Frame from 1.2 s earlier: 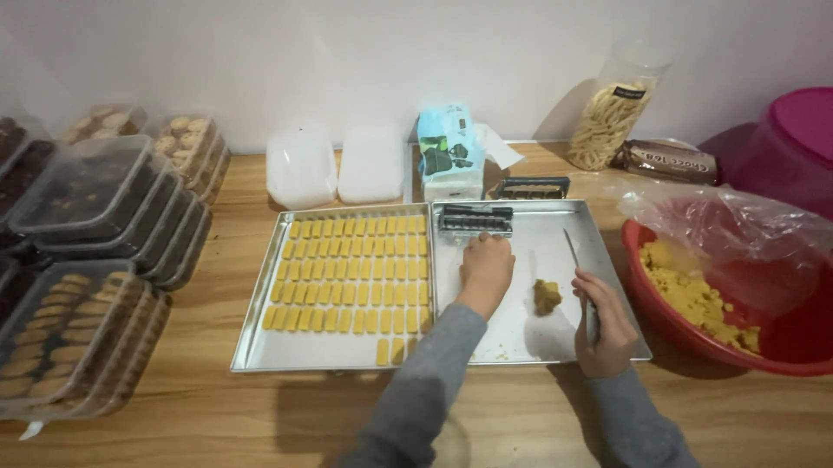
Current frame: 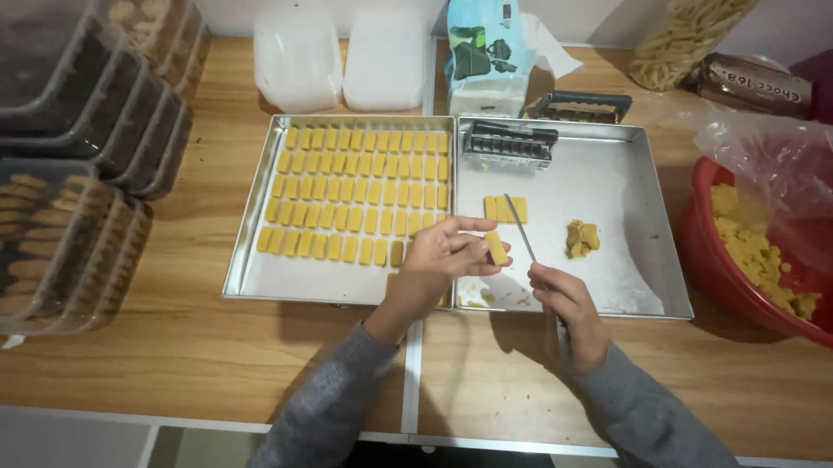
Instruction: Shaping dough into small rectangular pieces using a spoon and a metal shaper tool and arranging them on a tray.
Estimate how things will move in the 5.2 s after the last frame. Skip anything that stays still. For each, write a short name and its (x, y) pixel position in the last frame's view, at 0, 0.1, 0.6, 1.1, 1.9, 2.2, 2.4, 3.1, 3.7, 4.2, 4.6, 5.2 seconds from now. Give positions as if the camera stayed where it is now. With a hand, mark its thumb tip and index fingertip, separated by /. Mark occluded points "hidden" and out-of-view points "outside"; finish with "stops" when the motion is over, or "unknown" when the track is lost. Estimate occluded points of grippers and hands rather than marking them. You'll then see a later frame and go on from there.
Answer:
metal spoon: (536, 270) (532, 270) (519, 282) (521, 283) (520, 281) (517, 280) (526, 276) (518, 278) (552, 263) stops
small rectangular yellow dough piece: (496, 247) (494, 246) (482, 243) (483, 241) (475, 235) (477, 233) (480, 234) (482, 238) (446, 239) (375, 278) (373, 285) (370, 285)
left hand: (490, 245)/(495, 225) (485, 241)/(491, 228) (477, 232)/(481, 229) (481, 245)/(475, 222) (463, 227)/(469, 223) (464, 229)/(472, 222) (462, 228)/(468, 219) (464, 230)/(469, 220) (450, 232)/(449, 224) (377, 266)/(373, 265) (379, 277)/(372, 272) (363, 272)/(365, 274)
right hand: (540, 291)/(534, 288) (536, 299)/(532, 292) (512, 334)/(523, 312) (543, 329)/(531, 314) (538, 321)/(527, 312) (538, 320)/(524, 313) (548, 317)/(536, 308) (543, 319)/(527, 311) (572, 302)/(561, 290) (571, 292)/(559, 282) (575, 291)/(562, 282) (575, 287)/(566, 280)

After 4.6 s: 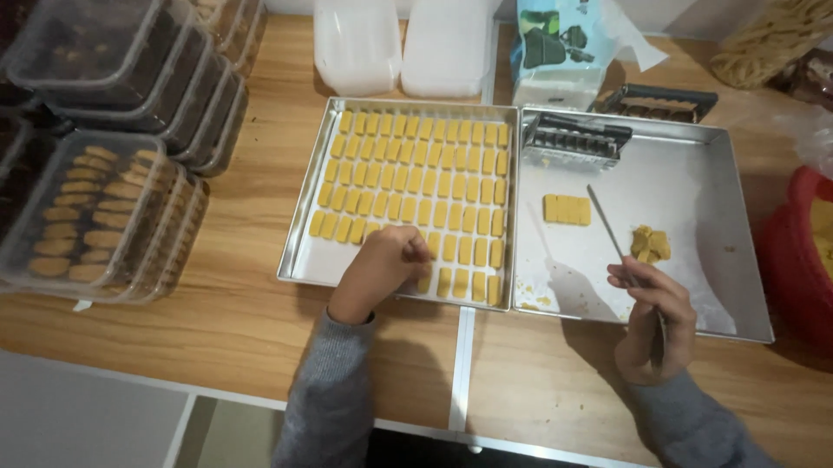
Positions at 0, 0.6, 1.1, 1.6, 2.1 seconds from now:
left hand: (430, 271)/(424, 265) (413, 264)/(417, 267) (416, 275)/(418, 271) (411, 267)/(425, 271) (413, 269)/(428, 273)

